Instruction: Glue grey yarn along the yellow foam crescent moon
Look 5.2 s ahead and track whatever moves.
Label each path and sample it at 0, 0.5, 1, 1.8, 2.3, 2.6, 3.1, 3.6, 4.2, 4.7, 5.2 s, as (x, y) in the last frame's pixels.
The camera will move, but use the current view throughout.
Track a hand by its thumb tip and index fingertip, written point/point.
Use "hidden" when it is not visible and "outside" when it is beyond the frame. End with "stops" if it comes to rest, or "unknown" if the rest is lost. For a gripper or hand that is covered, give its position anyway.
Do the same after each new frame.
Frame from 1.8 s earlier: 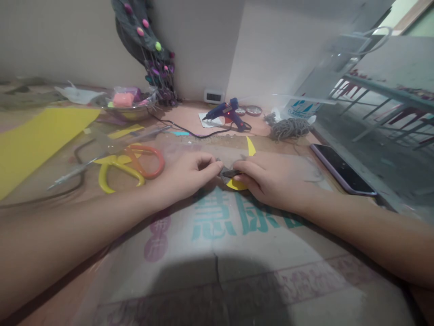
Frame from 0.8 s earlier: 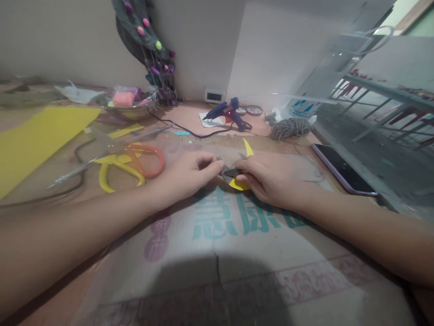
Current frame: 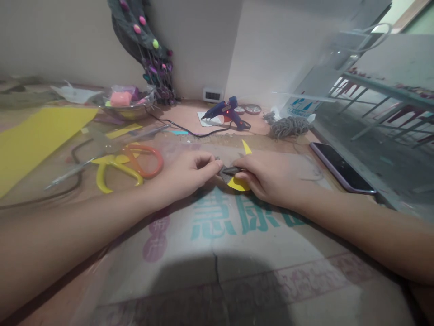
small dark thread snips: (235, 170) (235, 171) (234, 174) (235, 172) (235, 174) (234, 173) (233, 173) (235, 171) (249, 174) (253, 175) (255, 167)
right hand: (237, 173)/(234, 169) (238, 175)/(234, 170) (237, 174)/(234, 171) (238, 176)/(232, 172) (236, 175)/(233, 172) (236, 175)/(233, 172) (235, 175)/(235, 173) (238, 176)/(235, 169) (239, 172)/(236, 160) (239, 169)/(241, 176) (237, 167)/(240, 174)

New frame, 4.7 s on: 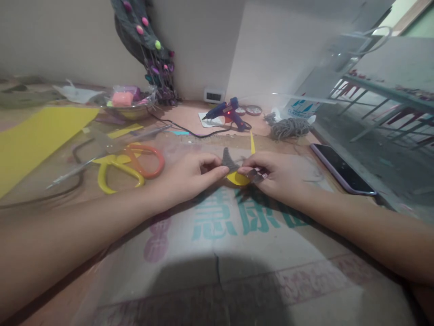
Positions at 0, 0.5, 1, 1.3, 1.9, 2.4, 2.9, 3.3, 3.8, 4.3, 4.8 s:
yellow foam crescent with grey yarn: (237, 177) (238, 179) (237, 181) (237, 182) (239, 181) (238, 186) stops
small dark thread snips: (254, 176) (256, 168) (256, 171) (255, 171) (248, 169) (236, 174) stops

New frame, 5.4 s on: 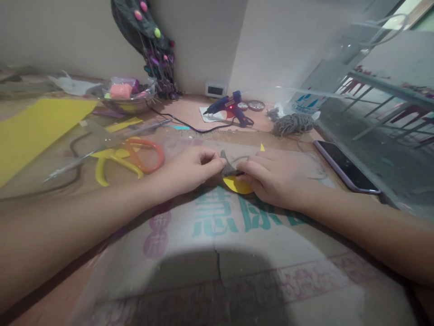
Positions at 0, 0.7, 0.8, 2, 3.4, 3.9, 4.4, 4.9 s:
yellow foam crescent with grey yarn: (238, 184) (237, 183) (237, 183) (240, 180) (242, 168) (241, 158) (241, 160) (237, 164)
small dark thread snips: (237, 173) (237, 172) (236, 172) (240, 168) (257, 163) (248, 183) (252, 175) (267, 167)
left hand: (226, 163)/(216, 179) (225, 161)/(216, 178) (225, 162)/(216, 178) (226, 158)/(217, 175) (223, 161)/(223, 173) (225, 152)/(218, 163) (229, 159)/(219, 170) (229, 157)/(230, 148)
right hand: (240, 173)/(239, 174) (241, 174)/(238, 173) (240, 174)/(238, 173) (243, 175)/(239, 167) (250, 160)/(245, 163) (244, 173)/(243, 163) (241, 173)/(235, 151) (252, 166)/(243, 167)

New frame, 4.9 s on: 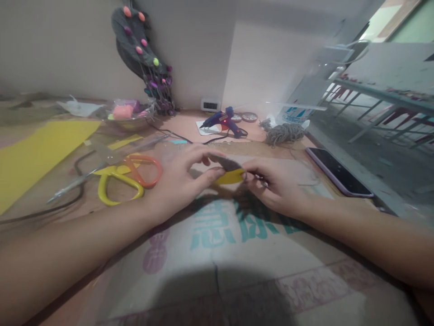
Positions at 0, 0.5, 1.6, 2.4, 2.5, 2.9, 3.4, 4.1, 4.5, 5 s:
yellow foam crescent with grey yarn: (231, 176) (222, 212) (222, 202) (217, 211) (217, 212) (216, 213) (216, 213) (219, 207) (221, 205) (224, 207)
small dark thread snips: (258, 178) (248, 178) (250, 157) (237, 170) (235, 172) (234, 173) (235, 173) (241, 158) (240, 156) (236, 153)
left hand: (223, 170)/(223, 161) (227, 173)/(220, 179) (225, 169)/(213, 188) (220, 179)/(215, 189) (220, 179)/(214, 190) (220, 179)/(215, 190) (221, 179)/(215, 190) (225, 176)/(216, 187) (228, 174)/(215, 190) (228, 179)/(223, 191)
right hand: (245, 177)/(236, 178) (235, 186)/(242, 193) (250, 158)/(239, 158) (240, 171)/(229, 168) (239, 173)/(228, 168) (237, 174)/(227, 170) (237, 175)/(227, 170) (242, 161)/(234, 156) (245, 159)/(234, 155) (242, 160)/(233, 145)

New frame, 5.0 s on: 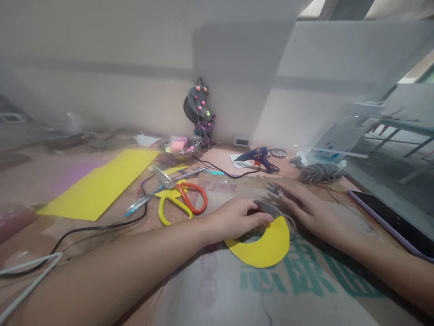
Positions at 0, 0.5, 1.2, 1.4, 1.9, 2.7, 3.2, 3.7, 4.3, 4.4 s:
yellow foam crescent with grey yarn: (271, 247) (269, 240) (266, 241) (267, 244) (264, 252) (263, 253) (260, 250) (258, 249) (262, 254) (262, 254)
small dark thread snips: (274, 190) (300, 205) (292, 208) (292, 206) (277, 215) (274, 216) (273, 218) (271, 218) (273, 216) (273, 214)
left hand: (274, 218)/(267, 229) (270, 207)/(257, 221) (266, 196)/(258, 210) (266, 197)/(256, 214) (267, 205)/(262, 218) (267, 206)/(258, 220) stops
right hand: (282, 198)/(271, 183) (285, 202)/(293, 209) (272, 212)/(274, 220) (278, 207)/(277, 214) (280, 224)/(271, 214) (280, 221)/(273, 217) (280, 222)/(272, 217) (278, 223)/(272, 216) (280, 223)/(273, 215) (281, 222)/(274, 213)

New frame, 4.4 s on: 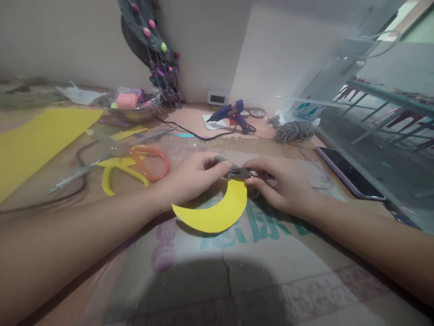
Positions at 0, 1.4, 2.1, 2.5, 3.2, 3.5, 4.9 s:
small dark thread snips: (242, 173) (240, 176) (242, 177) (241, 178) (241, 179) (242, 178) (253, 156)
right hand: (249, 180)/(243, 171) (247, 180)/(241, 175) (248, 183)/(243, 176) (247, 182)/(240, 175) (249, 180)/(242, 176) (249, 183)/(242, 176) (257, 162)/(251, 150)

